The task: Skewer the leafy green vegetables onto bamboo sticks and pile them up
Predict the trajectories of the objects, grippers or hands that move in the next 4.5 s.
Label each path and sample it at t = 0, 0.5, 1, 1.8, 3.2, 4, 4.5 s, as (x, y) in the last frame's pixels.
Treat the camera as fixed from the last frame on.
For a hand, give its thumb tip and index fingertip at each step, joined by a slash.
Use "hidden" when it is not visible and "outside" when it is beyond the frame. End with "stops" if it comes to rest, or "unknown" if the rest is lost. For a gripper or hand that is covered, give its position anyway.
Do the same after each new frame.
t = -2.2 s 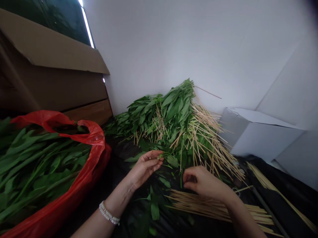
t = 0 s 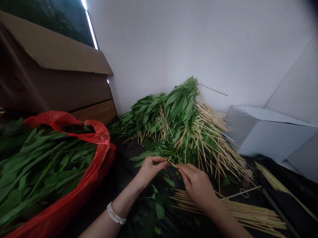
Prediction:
leafy green sprig: (167, 170) (167, 170) (171, 175) (165, 179) (172, 172) stops
leafy green sprig: (153, 195) (153, 195) (153, 195) (153, 198) (160, 171) (161, 169) (161, 168)
left hand: (170, 162)/(170, 161) (169, 163)/(169, 162) (175, 170)/(175, 167) (133, 201)/(133, 200) (166, 157)/(167, 153) (169, 160)/(168, 155) (172, 161)/(170, 156)
right hand: (182, 170)/(175, 167) (181, 171)/(175, 171) (179, 171)/(175, 173) (178, 175)/(175, 175) (183, 170)/(178, 166) stops

